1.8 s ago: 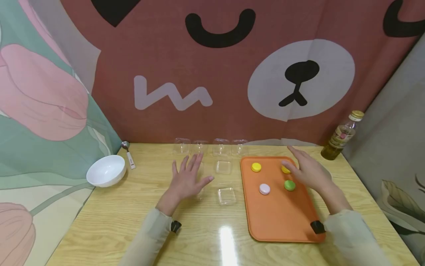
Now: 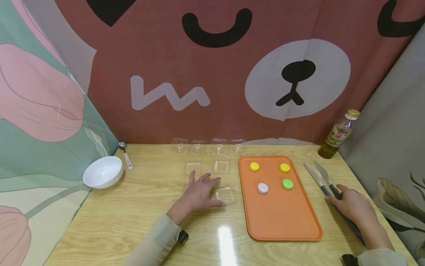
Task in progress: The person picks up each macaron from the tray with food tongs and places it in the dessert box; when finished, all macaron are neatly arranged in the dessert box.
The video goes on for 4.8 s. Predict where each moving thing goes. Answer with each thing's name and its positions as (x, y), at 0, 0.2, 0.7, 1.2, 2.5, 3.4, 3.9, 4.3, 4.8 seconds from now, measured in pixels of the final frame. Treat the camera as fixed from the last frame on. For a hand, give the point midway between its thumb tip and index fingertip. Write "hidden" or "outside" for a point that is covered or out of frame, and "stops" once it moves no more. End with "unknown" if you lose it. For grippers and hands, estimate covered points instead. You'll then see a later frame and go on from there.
food tongs with dark blue handles: (331, 194) (331, 194) (332, 194) (334, 189) (319, 180) (294, 182) (287, 181) stops
right hand: (335, 192) (336, 195) (336, 198) (342, 193) (327, 186) (302, 187) (296, 186) stops

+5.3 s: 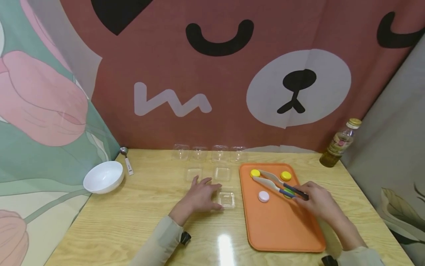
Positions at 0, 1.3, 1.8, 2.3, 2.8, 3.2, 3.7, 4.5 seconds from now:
food tongs with dark blue handles: (288, 190) (285, 192) (282, 197) (275, 199) (268, 203) stops
yellow macaron: (256, 174) (250, 174) (245, 181) (237, 185) (230, 191) (229, 193) stops
right hand: (295, 194) (294, 197) (292, 201) (284, 203) (277, 207) stops

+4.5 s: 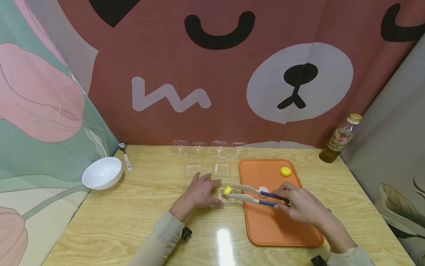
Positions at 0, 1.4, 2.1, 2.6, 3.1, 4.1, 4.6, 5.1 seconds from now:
food tongs with dark blue handles: (265, 198) (272, 196) (284, 188) (295, 184) (307, 185) (316, 187) stops
right hand: (275, 201) (281, 200) (295, 194) (307, 190) (317, 191) (326, 193) stops

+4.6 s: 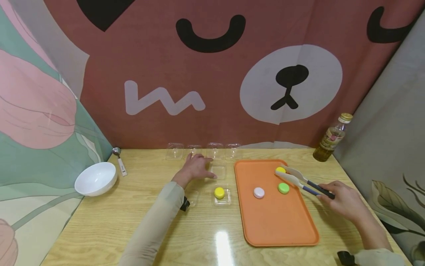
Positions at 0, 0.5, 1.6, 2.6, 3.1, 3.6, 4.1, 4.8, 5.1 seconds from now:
food tongs with dark blue handles: (310, 187) (310, 187) (294, 176) (265, 174) (256, 171) (249, 173) stops
yellow macaron: (280, 171) (280, 171) (263, 159) (234, 164) (226, 162) (220, 168) (218, 169) stops
right hand: (321, 192) (320, 192) (304, 180) (273, 177) (265, 174) (257, 175) stops

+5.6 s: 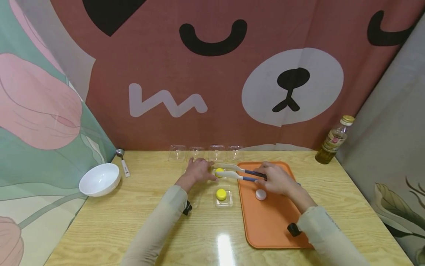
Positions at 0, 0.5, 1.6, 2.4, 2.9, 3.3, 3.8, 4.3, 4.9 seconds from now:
food tongs with dark blue handles: (250, 176) (257, 175) (291, 189) (297, 202) (299, 205) (299, 206) (299, 206) (297, 208) (294, 207)
left hand: (219, 171) (218, 171) (194, 165) (186, 170) (186, 171) unknown
right hand: (257, 178) (264, 177) (300, 192) (307, 206) (308, 209) (308, 211) (308, 212) (308, 213) (304, 212)

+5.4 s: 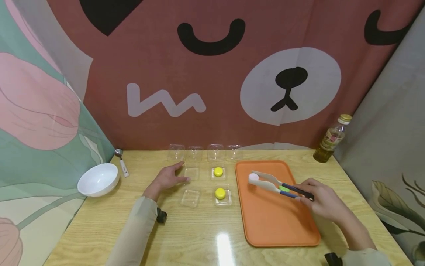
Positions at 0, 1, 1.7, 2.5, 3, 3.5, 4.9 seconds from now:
food tongs with dark blue handles: (286, 190) (247, 167) (223, 163) (220, 169) (220, 169) (220, 169) (298, 186)
pale pink macaron: (254, 178) (217, 160) (193, 160) (194, 169) stops
right hand: (297, 194) (254, 169) (228, 164) (225, 170) (225, 170) (226, 170) (307, 190)

